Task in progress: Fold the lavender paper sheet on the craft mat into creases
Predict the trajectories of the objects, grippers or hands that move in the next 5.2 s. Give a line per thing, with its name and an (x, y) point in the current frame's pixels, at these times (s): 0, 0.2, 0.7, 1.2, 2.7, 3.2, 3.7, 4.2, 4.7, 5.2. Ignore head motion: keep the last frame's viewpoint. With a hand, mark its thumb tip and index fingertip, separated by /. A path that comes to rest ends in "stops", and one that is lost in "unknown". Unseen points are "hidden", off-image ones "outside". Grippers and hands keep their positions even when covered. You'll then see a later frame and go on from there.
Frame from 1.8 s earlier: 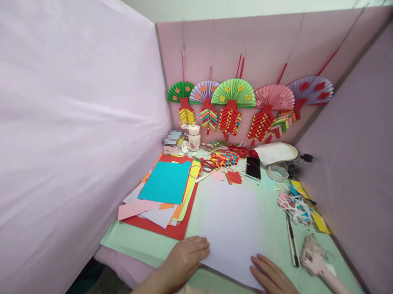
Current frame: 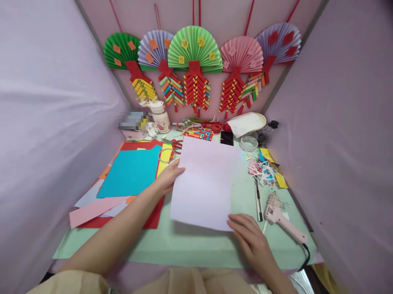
left hand: (189, 170)/(188, 158) (180, 170)/(171, 156) (185, 222)/(194, 215) (187, 224)/(193, 216) (178, 219)/(178, 224) (181, 215)/(177, 220) (181, 214)/(177, 219) (196, 221)/(194, 226) (196, 227)/(194, 229) (192, 221)/(191, 226)
right hand: (238, 233)/(228, 225) (231, 221)/(223, 214) (231, 227)/(224, 218) (221, 225)/(218, 223) (224, 218)/(227, 226) (227, 217)/(231, 223) (228, 218)/(232, 223) (228, 222)/(230, 222) (213, 228)/(214, 229) (215, 221)/(219, 226)

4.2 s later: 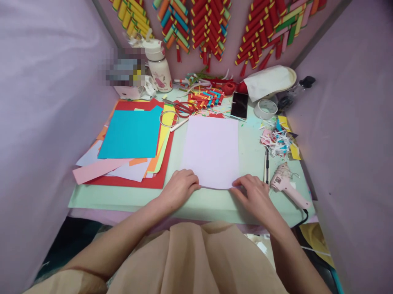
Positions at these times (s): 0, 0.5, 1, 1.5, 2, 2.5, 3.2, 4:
left hand: (200, 184)/(198, 188) (199, 189)/(197, 191) (195, 184)/(195, 188) (194, 182)/(189, 186) (195, 183)/(189, 182) (196, 185)/(185, 179) stops
right hand: (232, 187)/(234, 187) (217, 191)/(217, 192) (218, 185)/(222, 189) (218, 183)/(224, 189) (218, 185)/(224, 188) (217, 186)/(225, 188) (223, 186)/(231, 189) (230, 189)/(235, 191)

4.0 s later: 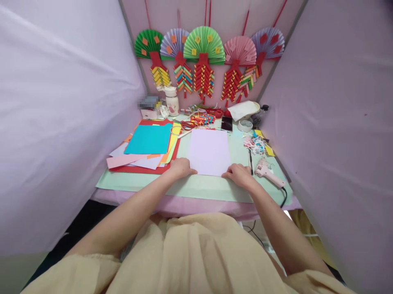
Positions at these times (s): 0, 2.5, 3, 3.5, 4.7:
left hand: (198, 172)/(188, 171) (195, 176)/(188, 174) (193, 171)/(187, 173) (194, 170)/(186, 172) (206, 180)/(208, 171)

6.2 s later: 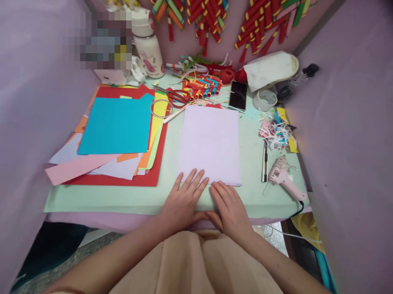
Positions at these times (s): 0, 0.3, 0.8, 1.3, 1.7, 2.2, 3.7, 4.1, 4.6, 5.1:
lavender paper sheet: (211, 144) (211, 143) (212, 141) (213, 142) (212, 143) (212, 144) (213, 156) stops
right hand: (210, 209)/(211, 188) (210, 205)/(211, 186) (211, 202)/(212, 184) (235, 204)/(235, 187) (236, 203)/(236, 187) (222, 201)/(218, 185) (217, 199)/(213, 192) (229, 198)/(223, 193) (248, 199)/(241, 195) (248, 200)/(241, 194)

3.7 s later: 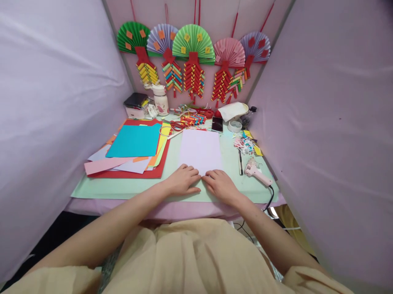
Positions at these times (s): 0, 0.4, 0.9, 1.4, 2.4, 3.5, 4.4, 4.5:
left hand: (201, 190)/(199, 181) (191, 188)/(191, 181) (175, 187)/(177, 180) (173, 188)/(176, 179) (193, 184)/(198, 181) (174, 182)/(179, 180) (170, 181)/(172, 179) (178, 183)/(182, 178)
right hand: (206, 183)/(204, 180) (215, 182)/(211, 181) (230, 183)/(225, 182) (230, 185)/(225, 182) (206, 183)/(199, 181) (217, 183)/(211, 184) (226, 185)/(223, 182) (221, 184)/(219, 179)

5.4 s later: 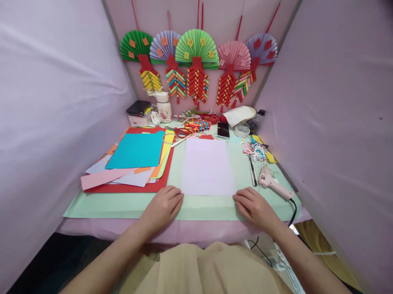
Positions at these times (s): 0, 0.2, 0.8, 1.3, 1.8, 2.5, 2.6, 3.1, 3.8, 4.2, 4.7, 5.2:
lavender paper sheet: (207, 165) (207, 165) (204, 162) (194, 150) (149, 129) (149, 144) (150, 147) (149, 151) (193, 160) (197, 168) (200, 164) (200, 164)
left hand: (182, 200)/(186, 197) (178, 200)/(183, 198) (198, 193)/(200, 188) (177, 171)/(183, 162) (145, 157)/(148, 147) (143, 157)/(146, 147) (141, 157)/(145, 147) (144, 158)/(148, 147) (190, 176)/(196, 172) (201, 186)/(206, 185) (207, 177)/(222, 186) (213, 194)/(224, 200)
right hand: (238, 202)/(232, 200) (243, 203)/(237, 200) (232, 189)/(229, 184) (223, 185)/(225, 174) (219, 184)/(213, 180) (187, 174)/(183, 164) (188, 166)/(186, 159) (203, 143)/(200, 142) (217, 151)/(214, 150) (226, 152)/(233, 145) (216, 197)/(210, 187) (218, 190)/(213, 193)

